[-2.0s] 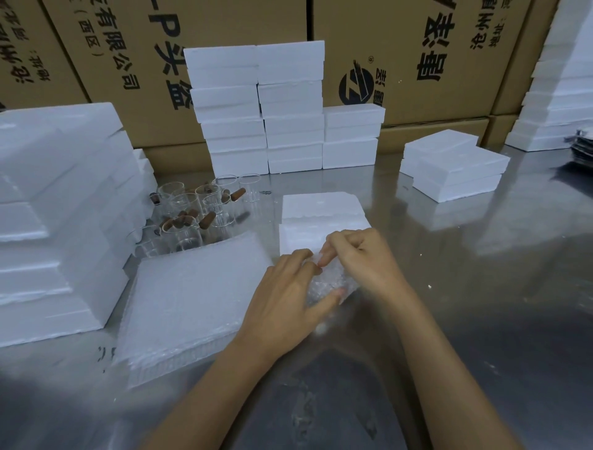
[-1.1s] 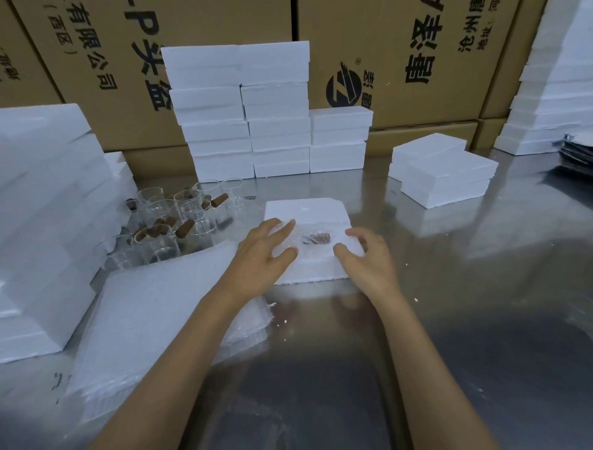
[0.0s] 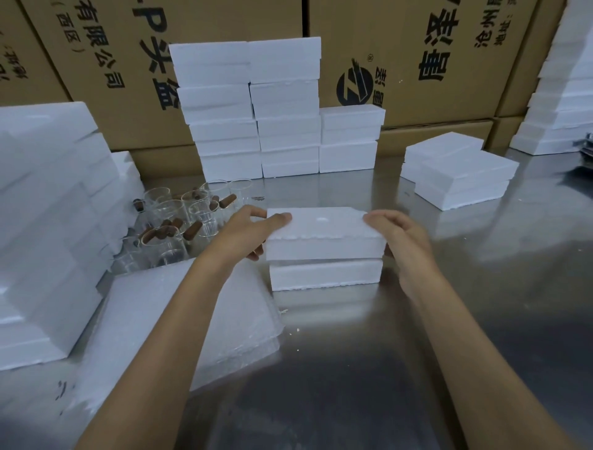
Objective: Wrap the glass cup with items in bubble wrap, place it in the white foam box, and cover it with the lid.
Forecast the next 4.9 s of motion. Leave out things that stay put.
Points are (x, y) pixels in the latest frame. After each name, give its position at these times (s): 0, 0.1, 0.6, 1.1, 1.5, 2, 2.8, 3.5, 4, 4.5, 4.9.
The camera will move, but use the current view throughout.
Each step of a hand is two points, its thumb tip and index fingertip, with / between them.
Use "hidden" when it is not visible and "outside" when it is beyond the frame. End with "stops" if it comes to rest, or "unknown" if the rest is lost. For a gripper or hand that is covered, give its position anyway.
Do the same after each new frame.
white foam box base: (326, 274) (326, 274) (325, 272) (377, 236) (484, 225) (435, 199) (468, 198) stops
white foam box lid: (324, 232) (323, 234) (319, 235) (372, 211) (459, 196) (469, 178) stops
white foam box lid: (209, 54) (209, 54) (209, 54) (209, 54) (209, 54) (209, 54) (209, 54) (209, 54) (212, 51) (198, 45) (198, 37)
left hand: (288, 211)/(272, 214) (287, 214)/(269, 215) (290, 220)/(275, 221) (322, 222)/(320, 227) (313, 244)/(317, 239) (311, 245)/(317, 240) (276, 239)/(277, 224) (217, 66)/(198, 48) (192, 69)/(177, 59) (175, 68)/(164, 50) (177, 50)/(160, 38)
right hand: (365, 218)/(367, 217) (363, 218)/(367, 216) (362, 209)/(372, 206) (331, 239)/(350, 213) (413, 215)/(440, 191) (444, 200)/(461, 177) (301, 232)/(305, 221) (307, 74)/(331, 59) (253, 72)/(251, 50) (234, 70)/(235, 68) (240, 63)/(242, 62)

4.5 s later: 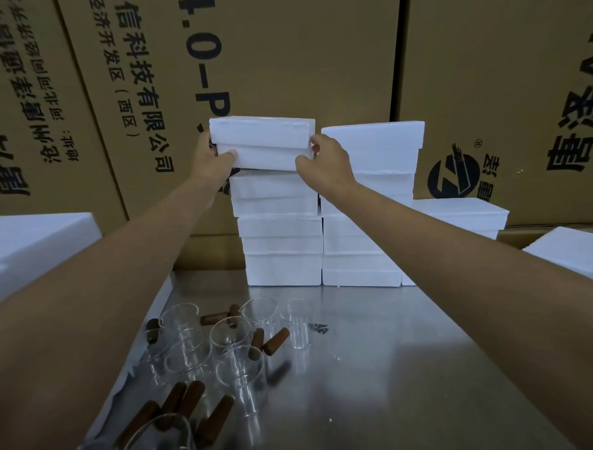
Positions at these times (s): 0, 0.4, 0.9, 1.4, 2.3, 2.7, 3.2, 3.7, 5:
white foam box lid: (262, 131) (268, 126) outside outside outside stops
glass cup with wooden handle: hidden hidden hidden hidden (202, 424) (217, 389) outside outside outside
left hand: (231, 154)/(221, 135) (235, 141)/(215, 126) (399, 444)/(336, 421) outside outside outside outside outside unknown
right hand: (305, 160)/(305, 156) (324, 159)/(326, 156) outside outside (227, 435)/(220, 417) (236, 406)/(241, 423) outside outside unknown

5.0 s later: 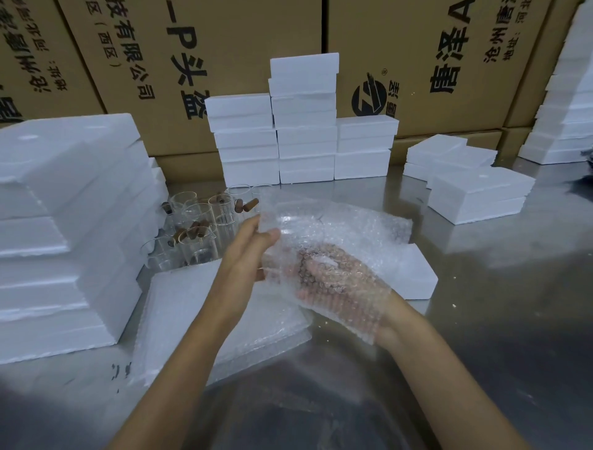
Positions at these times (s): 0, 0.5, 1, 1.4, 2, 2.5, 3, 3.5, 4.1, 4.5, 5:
white foam box base: (408, 274) (408, 274) (408, 274) (408, 274) (408, 274) (408, 274) (408, 274) (378, 273) (377, 281) (366, 283) (366, 283)
glass cup with wooden handle: (292, 237) (265, 259) (304, 266) (335, 287) (334, 310) (342, 309) (327, 304) (355, 275) (382, 258) (372, 261) (372, 261)
bubble wrap sheet: (334, 260) (299, 251) (327, 239) (341, 270) (334, 297) (343, 303) (325, 301) (361, 270) (383, 255) (372, 260) (372, 260)
left hand: (277, 229)/(276, 207) (262, 215)/(255, 213) (297, 243)/(292, 229) (349, 315)/(323, 270) (316, 291)/(322, 285) (324, 305)/(326, 316) (348, 317)/(329, 295) (343, 285)/(324, 244) (356, 272)/(337, 228) (314, 214)/(308, 222) (314, 210)/(306, 210)

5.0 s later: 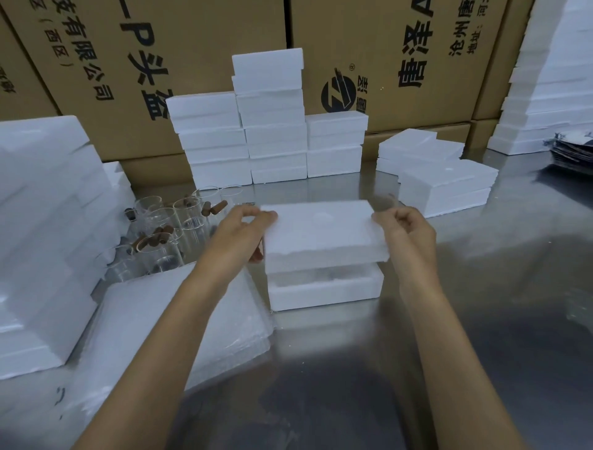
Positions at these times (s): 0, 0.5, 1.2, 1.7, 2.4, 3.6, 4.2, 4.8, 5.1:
white foam box base: (324, 287) (324, 287) (321, 292) (463, 253) (478, 211) (437, 219) stops
white foam box lid: (323, 234) (325, 250) (341, 246) (435, 224) (455, 190) (437, 195) stops
white foam box base: (268, 82) (268, 82) (268, 82) (268, 82) (268, 82) (269, 79) (259, 70) (301, 268) (304, 253)
white foam box lid: (268, 61) (268, 61) (268, 61) (268, 61) (268, 61) (268, 60) (258, 44) (302, 231) (304, 200)
left hand: (273, 211)/(266, 211) (278, 233)/(276, 235) (305, 243)/(295, 238) (398, 219)/(381, 218) (428, 182)/(406, 187) (228, 76)/(228, 73) (208, 71)/(222, 55) (252, 259)/(255, 254) (257, 228)/(258, 235)
right hand: (375, 214)/(380, 218) (368, 231)/(377, 243) (324, 240)/(332, 233) (379, 242)/(408, 218) (408, 215)/(437, 185) (292, 85)/(294, 68) (292, 75)/(294, 51) (352, 255)/(353, 247) (354, 222)/(351, 222)

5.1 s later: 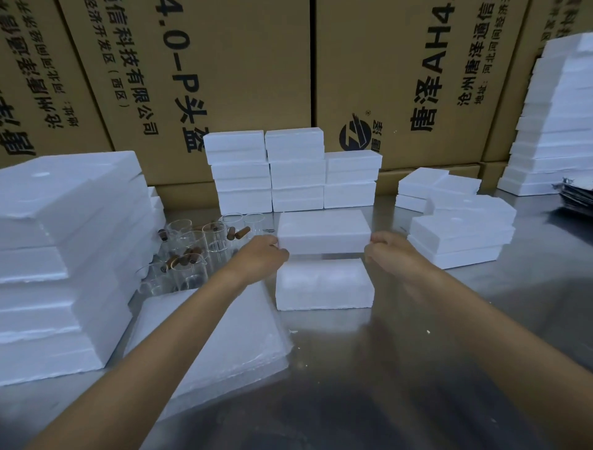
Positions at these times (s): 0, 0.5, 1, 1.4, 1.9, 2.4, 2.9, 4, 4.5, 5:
white foam box lid: (323, 231) (291, 244) (314, 244) stops
glass cup with wooden handle: (189, 273) (189, 273) (185, 270) (187, 270) (250, 245) (267, 273) (267, 281) (257, 274) (258, 266) (246, 294)
bubble wrap sheet: (213, 336) (213, 336) (213, 336) (213, 336) (210, 335) (211, 321) (220, 273) (271, 283) (289, 287) (282, 296)
left hand: (280, 254)/(280, 260) (244, 265)/(252, 257) (243, 289)/(252, 280) (256, 290)/(250, 284) (243, 289)/(246, 294) (236, 266)/(242, 265) (258, 284)/(261, 272) (220, 255)/(217, 229) (244, 285)/(241, 250) (258, 280)/(252, 262)
right hand: (369, 254)/(366, 253) (302, 238)/(298, 216) (190, 258)/(190, 264) (212, 272)/(215, 272) (269, 255)/(273, 270) (286, 286)/(289, 302) (286, 288)/(287, 302) (292, 301)/(280, 291) (275, 292)/(259, 290) (277, 306)/(274, 311)

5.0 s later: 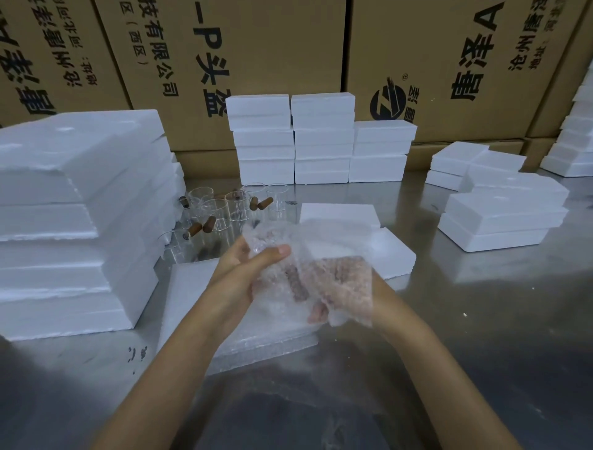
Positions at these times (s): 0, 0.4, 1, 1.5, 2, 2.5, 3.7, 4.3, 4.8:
white foam box base: (387, 253) (387, 253) (387, 253) (387, 253) (387, 253) (387, 253) (370, 272) (361, 271) (361, 271)
white foam box lid: (339, 216) (339, 216) (339, 216) (339, 216) (339, 216) (339, 216) (339, 216) (343, 218) (364, 194)
glass cup with wooden handle: (278, 264) (266, 250) (336, 285) (351, 311) (333, 309) (332, 318) (349, 252) stops
bubble wrap sheet: (310, 269) (290, 231) (350, 273) (352, 292) (332, 302) (331, 316) (347, 248) stops
left hand: (291, 251)/(282, 232) (257, 225)/(265, 214) (357, 308)/(332, 287) (351, 300)/(342, 251) (334, 298)/(345, 289) (337, 314)/(330, 315) (350, 261)/(342, 227) (310, 218)/(310, 222) (317, 187)/(311, 181)
right hand: (307, 278)/(302, 284) (336, 233)/(333, 249) (350, 264)/(351, 270) (356, 298)/(363, 273) (354, 310)/(356, 323) (359, 310)/(352, 323) (376, 277)/(393, 266) (413, 207)/(401, 214) (418, 200)/(416, 204)

